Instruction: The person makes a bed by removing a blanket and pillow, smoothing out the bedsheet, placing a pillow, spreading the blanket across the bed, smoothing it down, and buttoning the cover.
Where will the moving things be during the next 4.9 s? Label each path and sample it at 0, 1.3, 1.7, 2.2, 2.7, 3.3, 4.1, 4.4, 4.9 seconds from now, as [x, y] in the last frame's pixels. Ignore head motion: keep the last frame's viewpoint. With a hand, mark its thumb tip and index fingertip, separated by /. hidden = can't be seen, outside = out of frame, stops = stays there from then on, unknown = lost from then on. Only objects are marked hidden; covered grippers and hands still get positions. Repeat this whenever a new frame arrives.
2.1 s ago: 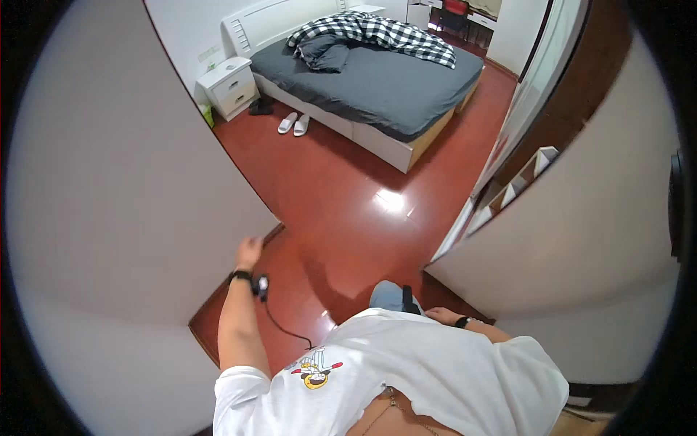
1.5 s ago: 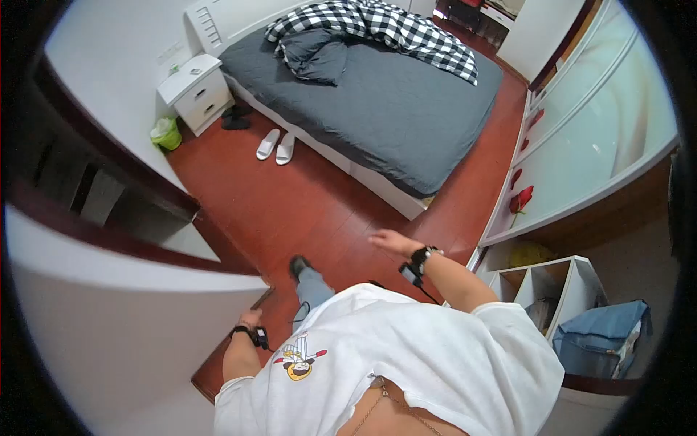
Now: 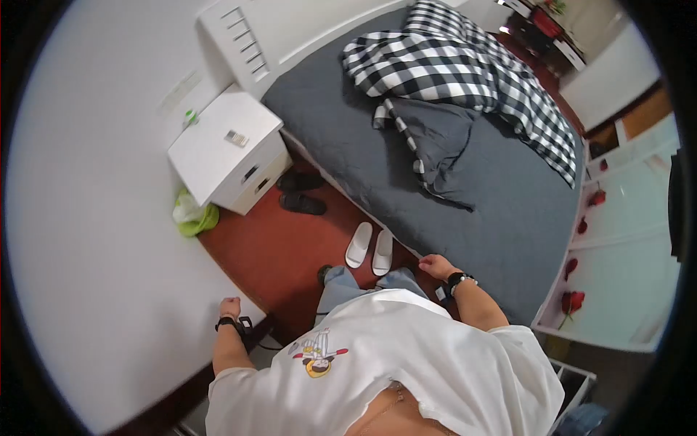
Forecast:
black-and-white checkered duvet with gray underside: [457, 82] [457, 82] [460, 88] [466, 85] [508, 89] [519, 144] [546, 134] [525, 130] [502, 104]
left hand: [241, 295]/[241, 300] [373, 108]/[369, 113] [371, 71]/[370, 88] [378, 34]/[372, 44] [607, 61]/[628, 62] [560, 189]/[553, 180] [527, 231]/[522, 238] [499, 230]/[491, 232] [501, 264]/[488, 266]
right hand: [420, 266]/[421, 263] [466, 265]/[464, 271] [434, 288]/[431, 299] [433, 279]/[430, 284] [468, 354]/[464, 354] [463, 359]/[459, 360] [522, 385]/[519, 387] [551, 339]/[548, 338] [553, 322]/[550, 327]

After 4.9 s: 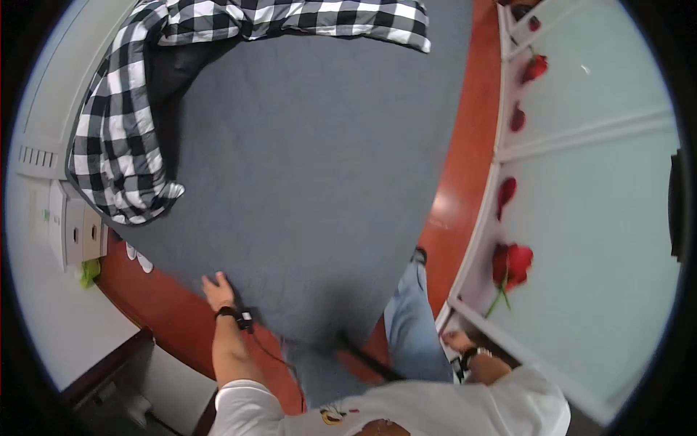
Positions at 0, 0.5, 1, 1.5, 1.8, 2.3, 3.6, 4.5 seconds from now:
black-and-white checkered duvet with gray underside: [169, 44] [169, 44] [169, 44] [169, 44] [169, 44] [169, 44] outside [170, 64]
left hand: [221, 269]/[205, 274] [500, 208]/[499, 197] [414, 198]/[381, 171] [417, 198]/[381, 172] [443, 230]/[415, 228] unknown
right hand: [443, 331]/[442, 336] [467, 273]/[465, 274] [499, 233]/[498, 237] [580, 59]/[575, 60] [590, 3]/[590, 5] unknown

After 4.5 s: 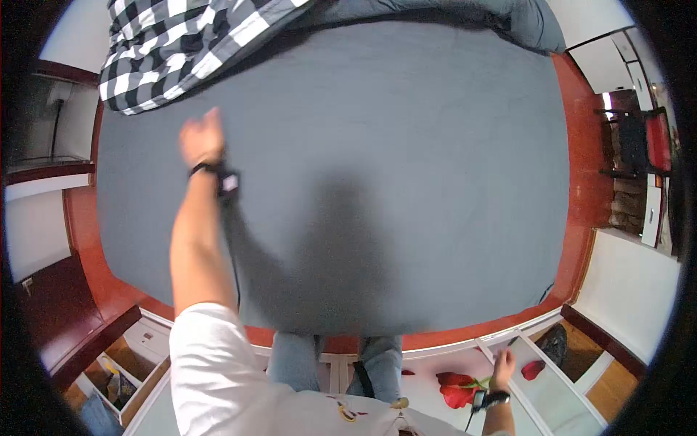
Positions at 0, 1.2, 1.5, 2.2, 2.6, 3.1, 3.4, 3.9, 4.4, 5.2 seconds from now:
black-and-white checkered duvet with gray underside: [251, 22] [251, 22] [251, 22] [251, 22] [251, 22] [251, 22] [251, 22] [251, 22] outside [470, 139]
left hand: [234, 114]/[218, 123] [458, 345]/[460, 338] [222, 145]/[217, 151] [594, 203]/[593, 194] [426, 26]/[395, 34] [581, 218]/[588, 211] [488, 101]/[472, 81] [542, 153]/[545, 127] outside [251, 394]/[239, 377]
right hand: [502, 347]/[503, 343] [393, 239]/[388, 211] [545, 162]/[548, 159] [552, 220]/[556, 217] [558, 216]/[562, 213] [563, 216]/[566, 214] [562, 215]/[565, 213] [560, 234]/[558, 234] [538, 239]/[540, 232] [587, 197]/[580, 187]

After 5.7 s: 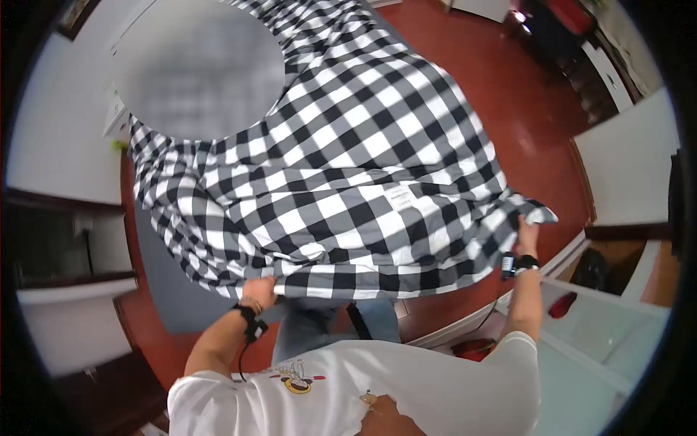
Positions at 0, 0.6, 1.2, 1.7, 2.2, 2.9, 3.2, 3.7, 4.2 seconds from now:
black-and-white checkered duvet with gray underside: [338, 169] [237, 184] [182, 214] [180, 232] [146, 235] [141, 253] [154, 111] stops
left hand: [272, 292]/[271, 285] [257, 318]/[251, 303] [191, 313]/[195, 306] [177, 324]/[185, 323] [139, 353]/[137, 342] [140, 343]/[143, 341] [126, 347]/[129, 346] [39, 275]/[37, 269] [33, 211]/[33, 209]
right hand: [519, 214]/[524, 213] [204, 251]/[205, 237] [165, 314]/[160, 308] [193, 345]/[185, 339] [138, 272]/[144, 265] [134, 292]/[135, 283] [155, 322]/[161, 317] [156, 288]/[162, 287] [108, 199]/[112, 197]

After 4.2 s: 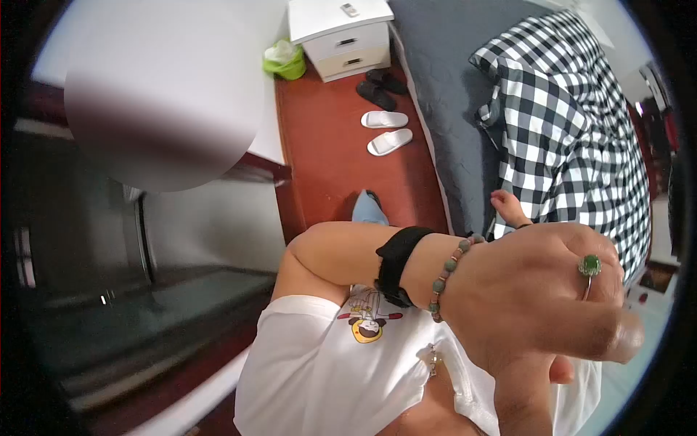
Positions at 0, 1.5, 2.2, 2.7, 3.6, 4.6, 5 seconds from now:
black-and-white checkered duvet with gray underside: [566, 158] [566, 158] [566, 158] [566, 158] [566, 158] [571, 72] [565, 73]
black-and-white checkered pillow: [521, 44] outside [488, 5] [452, 5] outside outside outside
left hand: [590, 347]/[611, 326] outside [445, 10]/[444, 26] [436, 17]/[432, 22] outside [467, 27]/[470, 29] [486, 18]/[489, 18]
right hand: [490, 200]/[490, 196] [497, 61]/[492, 73] [453, 61]/[454, 72] [453, 95]/[450, 99] outside [564, 41]/[566, 45] [518, 34]/[517, 38]

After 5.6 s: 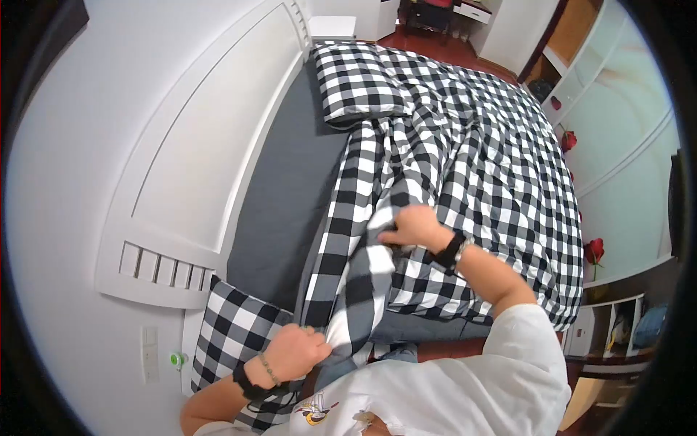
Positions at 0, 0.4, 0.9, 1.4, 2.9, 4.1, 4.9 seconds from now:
black-and-white checkered duvet with gray underside: [457, 202] [409, 198] [492, 190] [502, 224] [478, 178] stops
left hand: [313, 354]/[316, 349] [304, 370]/[305, 368] [456, 286]/[459, 281] [429, 309]/[434, 300] [340, 242]/[326, 218] stops
right hand: [376, 236]/[404, 228] [311, 227]/[329, 223] [504, 104]/[496, 102] [539, 273]/[542, 269] [438, 203]/[439, 199] [391, 162]/[392, 157] [379, 326]/[381, 328]

